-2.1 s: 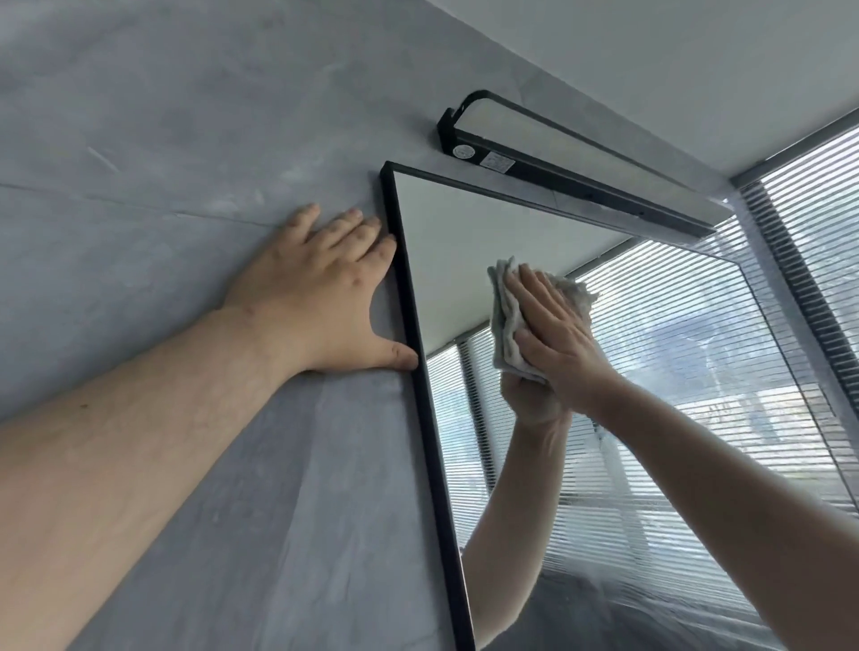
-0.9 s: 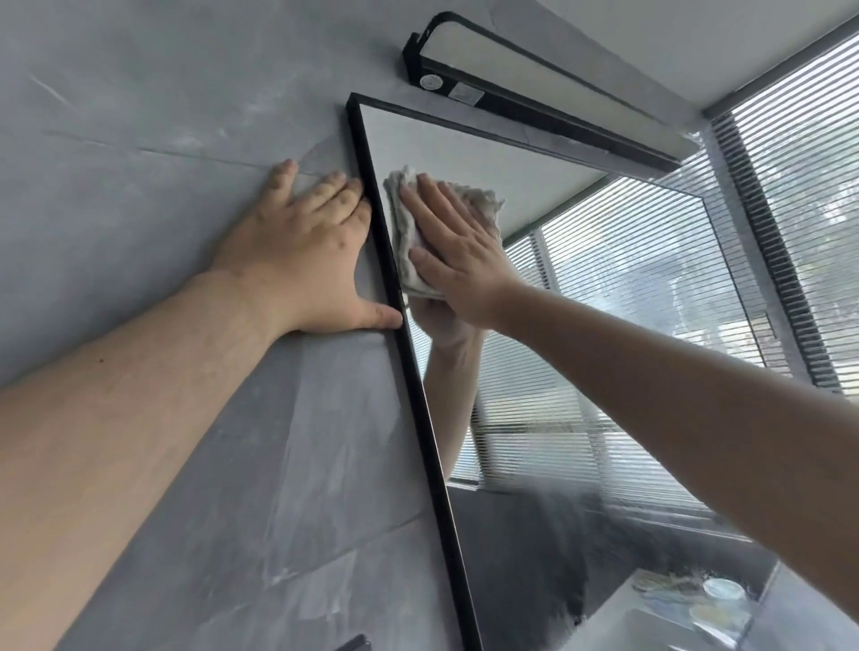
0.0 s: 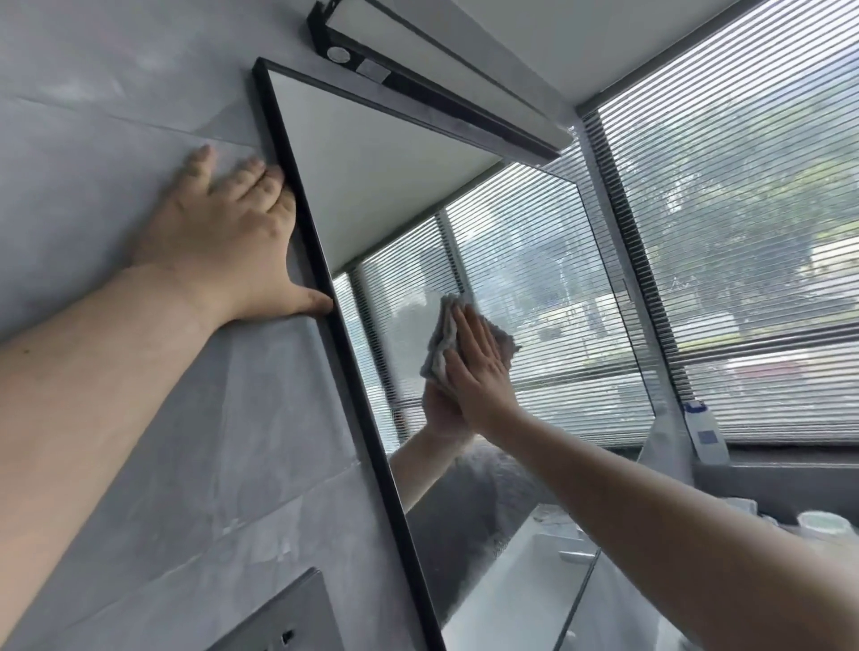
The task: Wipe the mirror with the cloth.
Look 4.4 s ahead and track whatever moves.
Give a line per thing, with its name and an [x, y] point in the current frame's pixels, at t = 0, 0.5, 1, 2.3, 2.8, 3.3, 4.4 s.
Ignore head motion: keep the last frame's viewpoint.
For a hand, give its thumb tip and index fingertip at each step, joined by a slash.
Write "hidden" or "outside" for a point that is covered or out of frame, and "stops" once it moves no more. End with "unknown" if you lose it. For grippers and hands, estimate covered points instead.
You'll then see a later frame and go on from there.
light gray cleaning cloth: [472, 342] [500, 420] [526, 477] [499, 511] [503, 454] [506, 409] [467, 297]
left hand: [348, 293]/[287, 174] [349, 300]/[290, 180] [363, 368]/[306, 227] [370, 365]/[306, 228] [370, 363]/[302, 226] [368, 363]/[305, 226] [369, 356]/[305, 227]
right hand: [448, 348]/[457, 307] [547, 411]/[547, 380] [506, 469]/[528, 434] [472, 503]/[502, 455] unknown

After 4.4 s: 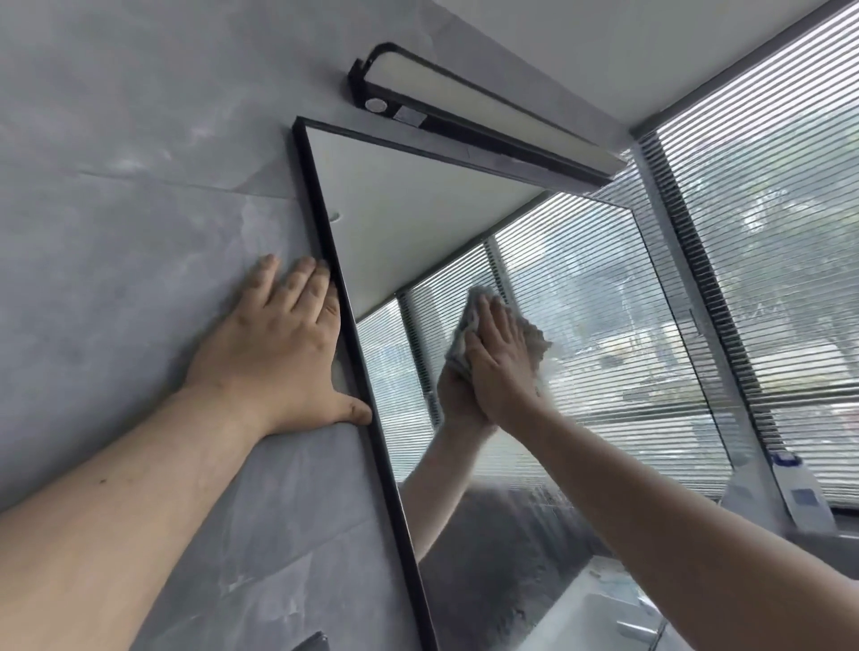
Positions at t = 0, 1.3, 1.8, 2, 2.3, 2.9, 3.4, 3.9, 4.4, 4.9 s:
light gray cleaning cloth: [499, 337] [498, 296] [496, 299] [495, 300] [444, 244] [527, 259] [500, 260] [466, 260] [424, 260] [450, 425]
left hand: [388, 404]/[332, 271] [387, 403]/[324, 279] [389, 405]/[334, 269] [391, 405]/[338, 267] [380, 402]/[313, 294] [355, 317]/[304, 204] [367, 314]/[302, 221] [361, 319]/[316, 194] [357, 317]/[314, 210] [356, 317]/[319, 237]
right hand: [470, 332]/[482, 298] [482, 297]/[482, 267] unknown

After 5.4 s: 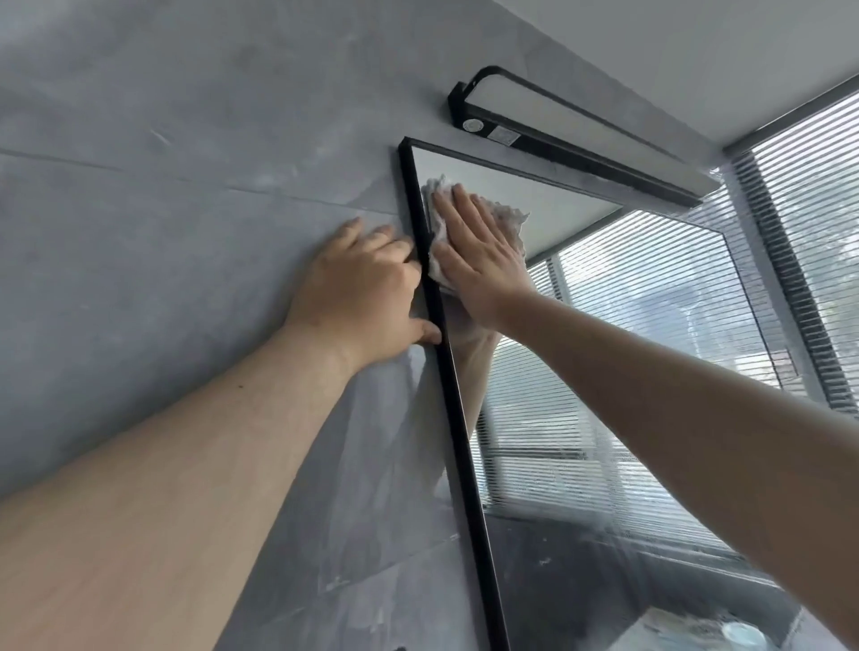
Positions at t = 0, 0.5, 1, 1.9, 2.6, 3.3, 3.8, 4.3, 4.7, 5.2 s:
light gray cleaning cloth: [471, 231] [517, 444] [495, 296] [478, 314] [585, 631] [584, 650] outside outside outside outside
left hand: [446, 329]/[416, 255] [446, 331]/[415, 263] [448, 338]/[418, 265] [450, 331]/[427, 254] [450, 346]/[420, 261] [480, 435]/[425, 285] [490, 474]/[435, 316] [503, 534]/[442, 364] [504, 528]/[443, 375] [508, 555]/[446, 378]
right hand: [436, 242]/[436, 193] [485, 472]/[477, 403] [460, 307]/[471, 253] [443, 315]/[456, 263] [545, 645]/[565, 564] outside/[567, 579] outside/[594, 617] outside outside outside/[626, 586]

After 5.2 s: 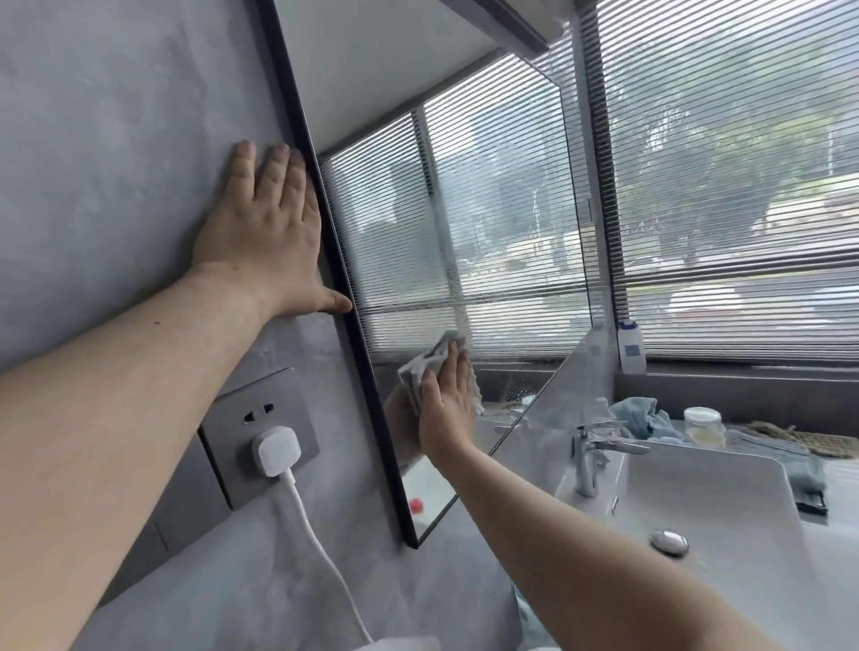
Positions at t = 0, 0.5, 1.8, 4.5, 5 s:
light gray cleaning cloth: [444, 376] [460, 383] [433, 261] [488, 350] [488, 375]
left hand: [367, 301]/[305, 163] [368, 298]/[304, 163] [304, 215]/[266, 130] [340, 205]/[275, 87] [337, 208]/[270, 84]
right hand: [430, 369]/[454, 337] [451, 365]/[474, 345] [415, 258]/[430, 223] [476, 348]/[485, 331] [482, 360]/[499, 350]

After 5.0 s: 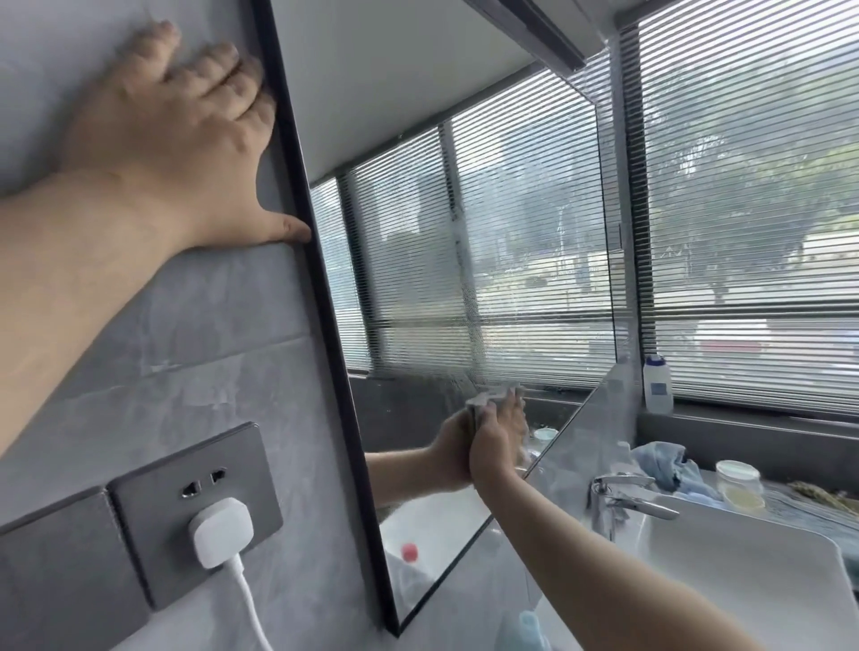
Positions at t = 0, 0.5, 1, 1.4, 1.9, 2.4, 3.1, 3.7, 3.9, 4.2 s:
light gray cleaning cloth: [498, 419] [436, 349] [494, 457] [403, 346] [455, 532] [475, 458] [429, 405] [380, 389] [426, 330] [489, 346]
left hand: [327, 229]/[259, 83] [330, 231]/[258, 93] [329, 232]/[260, 75] [327, 228]/[263, 71] [326, 226]/[269, 79] [318, 226]/[265, 80] [309, 211]/[265, 83] [308, 207]/[267, 80] [305, 207]/[264, 81] [315, 219]/[262, 87]
right hand: [492, 402]/[512, 389] [413, 361]/[434, 310] [488, 443]/[511, 432] [365, 354]/[402, 297] [440, 529]/[469, 495] [489, 447]/[483, 443] [448, 390]/[433, 375] [387, 391]/[381, 382] [430, 322]/[423, 325] [489, 338]/[483, 345]

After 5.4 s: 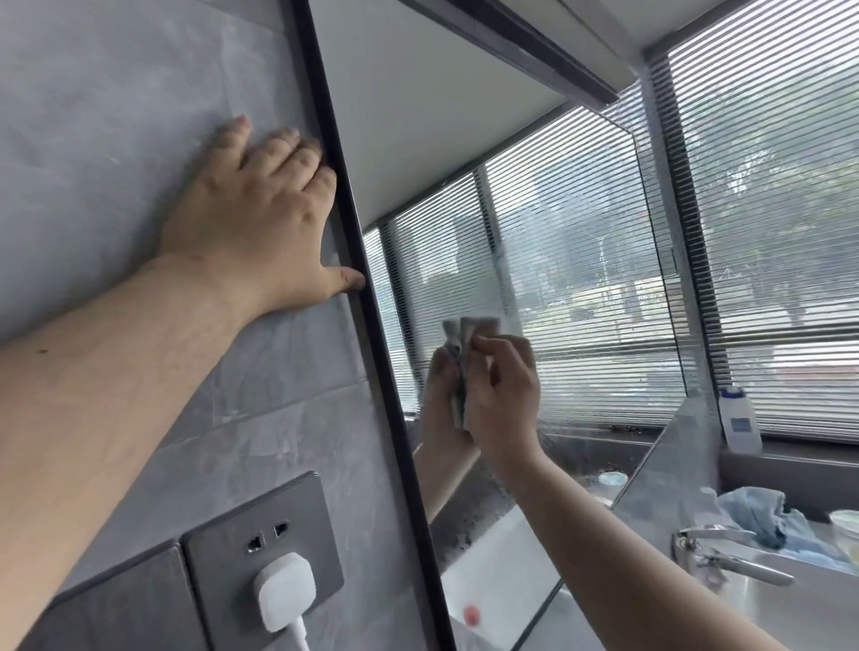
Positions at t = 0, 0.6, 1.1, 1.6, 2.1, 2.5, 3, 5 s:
light gray cleaning cloth: [479, 352] [445, 485] [426, 384] [465, 559] [473, 612] [478, 588] [512, 473] [533, 556]
left hand: [374, 273]/[323, 155] [382, 300]/[330, 167] [388, 324]/[335, 182] [402, 369]/[345, 221] [401, 382]/[349, 234] [398, 378]/[351, 239] [401, 379]/[349, 238] [377, 365]/[312, 229]
right hand: [476, 350]/[467, 346] [441, 503]/[436, 494] [424, 395]/[423, 385] [462, 585]/[461, 580] [475, 641]/[473, 637] [481, 614]/[474, 598] [513, 477]/[507, 462] [533, 563]/[520, 561]

